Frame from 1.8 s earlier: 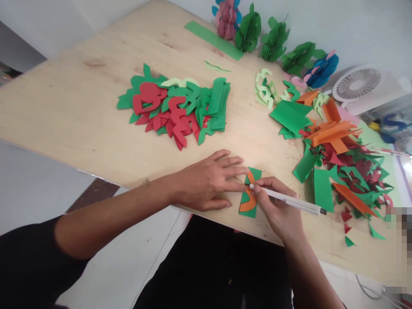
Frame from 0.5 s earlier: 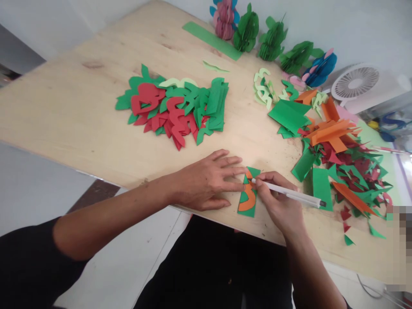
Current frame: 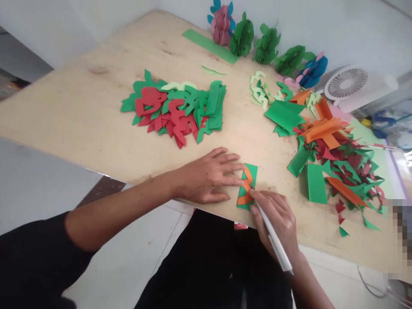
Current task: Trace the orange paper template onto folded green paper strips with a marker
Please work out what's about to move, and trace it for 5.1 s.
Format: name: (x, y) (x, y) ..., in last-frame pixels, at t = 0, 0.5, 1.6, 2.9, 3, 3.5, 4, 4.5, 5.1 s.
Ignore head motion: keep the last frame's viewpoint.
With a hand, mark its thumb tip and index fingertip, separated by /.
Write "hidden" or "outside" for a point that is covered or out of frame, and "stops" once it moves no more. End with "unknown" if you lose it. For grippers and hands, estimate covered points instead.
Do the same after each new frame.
white marker: (273, 234) (268, 238) (281, 231) (277, 215) (278, 215) (281, 221) (280, 227) (276, 229) (269, 234)
left hand: (227, 196)/(241, 187) (223, 214)/(240, 198) (218, 217)/(238, 199) (218, 216)/(239, 200) (218, 216)/(239, 199) (218, 216)/(240, 200) stops
right hand: (257, 206)/(247, 194) (255, 210)/(246, 197) (257, 203)/(249, 193) (252, 194)/(251, 195) (252, 194)/(251, 196) (255, 198)/(253, 199) (256, 200)/(253, 204) (257, 203)/(252, 194) (254, 204)/(247, 196)

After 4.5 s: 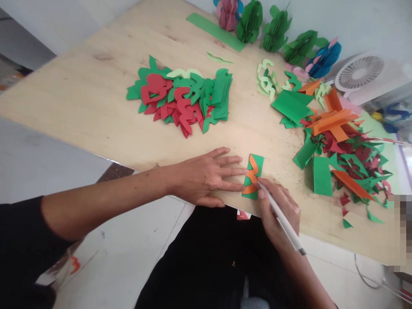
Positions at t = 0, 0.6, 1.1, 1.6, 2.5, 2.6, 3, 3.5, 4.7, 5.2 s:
white marker: (281, 217) (274, 221) (292, 210) (288, 203) (290, 202) (292, 202) (295, 201) (291, 200) (286, 221) (286, 221)
left hand: (223, 204)/(244, 189) (223, 206)/(246, 191) (223, 207)/(244, 192) (223, 205)/(243, 191) (223, 205)/(244, 191) (223, 205)/(245, 191) (223, 205)/(247, 192) (223, 205)/(244, 192) (247, 177)/(248, 177) (246, 177)/(249, 176)
right hand: (263, 192)/(258, 183) (259, 193)/(253, 185) (256, 190)/(258, 192) (254, 187)/(254, 194) (256, 188)/(255, 192) (257, 187)/(258, 191) (260, 186)/(261, 190) (259, 181)/(260, 185) (281, 202)/(273, 187) (283, 204)/(276, 188)

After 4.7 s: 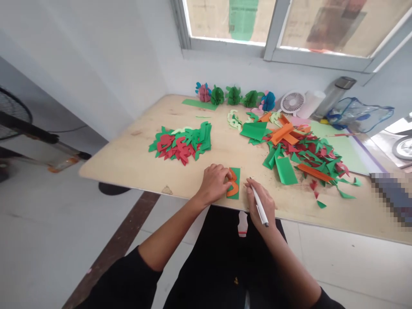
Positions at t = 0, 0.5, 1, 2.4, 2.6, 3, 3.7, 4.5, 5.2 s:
white marker: (259, 204) (260, 205) (258, 203) (267, 205) (266, 205) (262, 203) (254, 188) (292, 219) (279, 209)
orange paper template: (233, 184) (233, 186) (235, 187) (249, 186) (248, 186) (245, 185) (238, 173) (268, 188) (258, 183)
folded green paper strip: (234, 183) (234, 183) (234, 183) (235, 182) (235, 182) (235, 182) (211, 166) (203, 150) (203, 150)
folded green paper strip: (270, 158) (270, 158) (270, 158) (270, 158) (270, 158) (270, 158) (270, 158) (269, 158) (236, 177)
left hand: (229, 182)/(229, 182) (228, 183)/(231, 182) (229, 184)/(229, 185) (234, 199)/(232, 196) (233, 199)/(232, 197) (231, 195)/(232, 198) (203, 170)/(202, 168) (265, 164)/(264, 164) (232, 179)/(233, 178)
right hand: (250, 189)/(245, 182) (252, 190)/(247, 182) (249, 189)/(245, 182) (255, 191)/(255, 184) (254, 191)/(254, 184) (251, 188)/(251, 182) (244, 176)/(243, 169) (276, 192)/(275, 188) (264, 187)/(264, 184)

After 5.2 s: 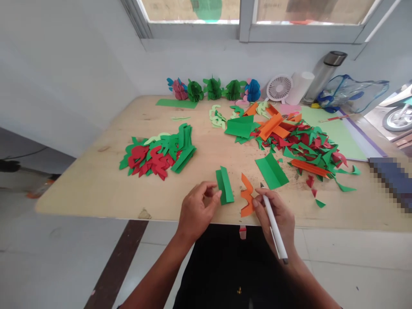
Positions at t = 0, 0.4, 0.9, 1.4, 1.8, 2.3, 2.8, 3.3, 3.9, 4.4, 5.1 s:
white marker: (274, 226) (271, 221) (286, 224) (279, 222) (250, 194) (274, 194) (266, 208) (248, 206) (240, 209) stops
orange paper template: (247, 195) (245, 193) (254, 193) (250, 193) (222, 180) (244, 173) (241, 186) (233, 188) stops
folded green paper strip: (225, 185) (228, 190) (228, 188) (233, 198) (234, 210) (235, 202) (234, 187) stops
left hand: (218, 193)/(219, 190) (224, 188)/(228, 187) (217, 188)/(217, 193) (218, 195)/(222, 190) (222, 209)/(229, 207) (238, 223)/(241, 209) (233, 205)/(236, 203) (230, 200)/(235, 202) (230, 196)/(235, 190) (227, 189)/(224, 195) (227, 192)/(230, 194)
right hand: (255, 200)/(254, 194) (253, 199)/(252, 192) (261, 199)/(263, 192) (256, 198)/(258, 192) (228, 182)/(230, 176) (249, 176)/(253, 170) (247, 190)/(248, 184) (241, 192)/(241, 185) (241, 199)/(232, 187) stops

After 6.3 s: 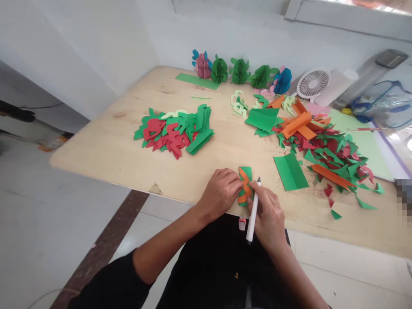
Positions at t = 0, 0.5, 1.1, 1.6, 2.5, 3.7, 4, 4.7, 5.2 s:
left hand: (244, 187)/(241, 193) (243, 185)/(240, 192) (242, 185)/(243, 187) (241, 182)/(242, 186) (239, 181)/(240, 183) stops

